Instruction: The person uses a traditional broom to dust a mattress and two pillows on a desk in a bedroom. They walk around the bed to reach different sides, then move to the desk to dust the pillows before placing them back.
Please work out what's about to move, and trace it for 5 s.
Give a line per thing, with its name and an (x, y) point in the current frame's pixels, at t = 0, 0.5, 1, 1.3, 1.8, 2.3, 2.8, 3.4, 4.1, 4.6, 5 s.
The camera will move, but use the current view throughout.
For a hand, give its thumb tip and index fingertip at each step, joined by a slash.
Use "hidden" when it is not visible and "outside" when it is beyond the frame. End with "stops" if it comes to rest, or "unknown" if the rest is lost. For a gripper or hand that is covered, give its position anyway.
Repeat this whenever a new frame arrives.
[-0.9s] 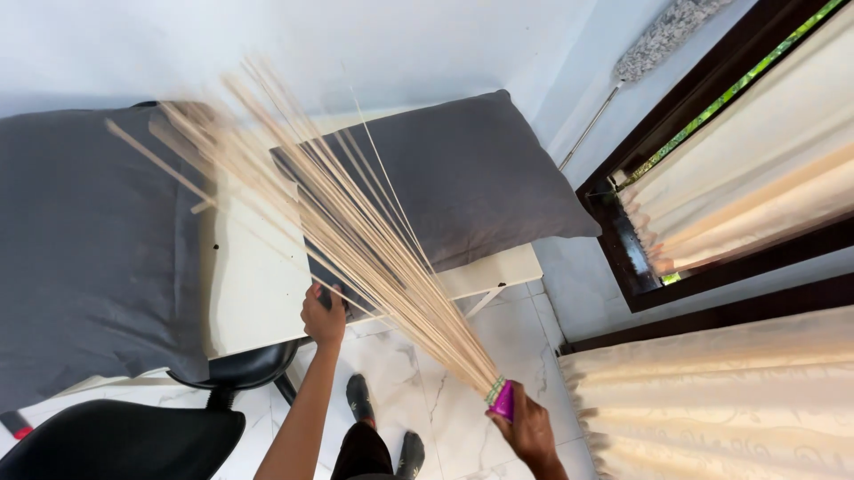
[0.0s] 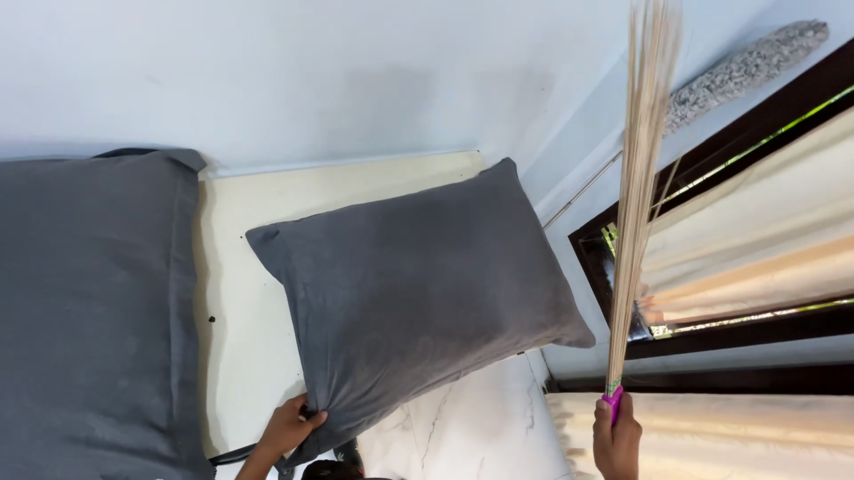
stick broom with purple handle: (632, 220) (597, 189) (617, 234) (634, 273) (476, 228) (378, 314) (393, 305) outside (108, 286) stops
dark gray pillow: (420, 293) (416, 296) (416, 289) (451, 259) (458, 254) (458, 254) (458, 254) (458, 254) (472, 247) (480, 218) (455, 230)
left hand: (326, 409)/(315, 395) (317, 413)/(304, 396) (347, 377)/(329, 356) (391, 329)/(383, 314) (348, 376)/(352, 364) (323, 377)/(328, 366) (330, 367)/(334, 358) (268, 409)/(274, 397) (369, 237)/(334, 241) (355, 226)/(329, 226) (293, 358)/(283, 374)
right hand: (603, 399)/(605, 402) (644, 353)/(666, 355) unknown

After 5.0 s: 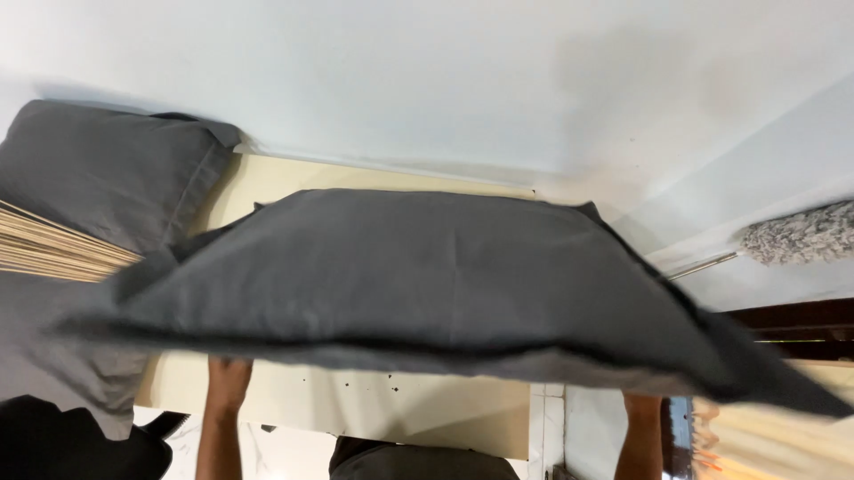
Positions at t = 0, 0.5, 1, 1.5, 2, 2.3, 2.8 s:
dark gray pillow: (447, 283) (428, 311) stops
left hand: (255, 346)/(243, 357) (317, 319)/(316, 298) (279, 324)/(262, 307) (416, 237)/(415, 212) (396, 228)/(391, 201) (338, 232)/(324, 210) (353, 335)/(343, 300)
right hand: (644, 348)/(640, 345) (561, 313)/(558, 302) (587, 318)/(590, 309) (448, 241)/(452, 214) (517, 223)/(526, 202) (579, 243)/(591, 236) (544, 316)/(560, 292)

